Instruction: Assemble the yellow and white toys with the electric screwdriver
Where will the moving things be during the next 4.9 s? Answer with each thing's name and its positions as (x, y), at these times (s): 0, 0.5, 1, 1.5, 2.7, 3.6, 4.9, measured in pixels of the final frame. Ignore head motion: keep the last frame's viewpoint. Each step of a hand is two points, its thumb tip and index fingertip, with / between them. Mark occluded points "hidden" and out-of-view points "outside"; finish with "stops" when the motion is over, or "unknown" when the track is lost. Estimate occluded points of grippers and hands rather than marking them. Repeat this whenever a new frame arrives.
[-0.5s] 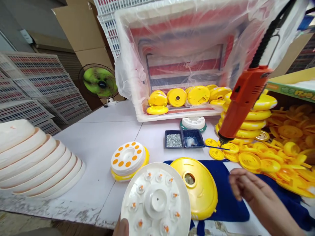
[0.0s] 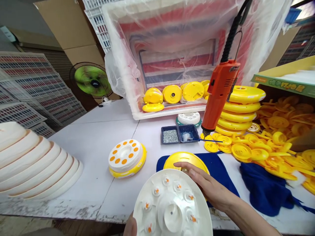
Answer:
white round toy top with orange dots: (171, 210) (170, 217) (171, 207) (171, 199) (164, 168) (187, 170) (187, 171)
right hand: (187, 168)/(176, 165) (187, 178)/(178, 168) (191, 172)/(185, 160) (193, 170)/(187, 159) (240, 162)/(222, 156) (221, 168)/(215, 162) (208, 174)/(205, 161)

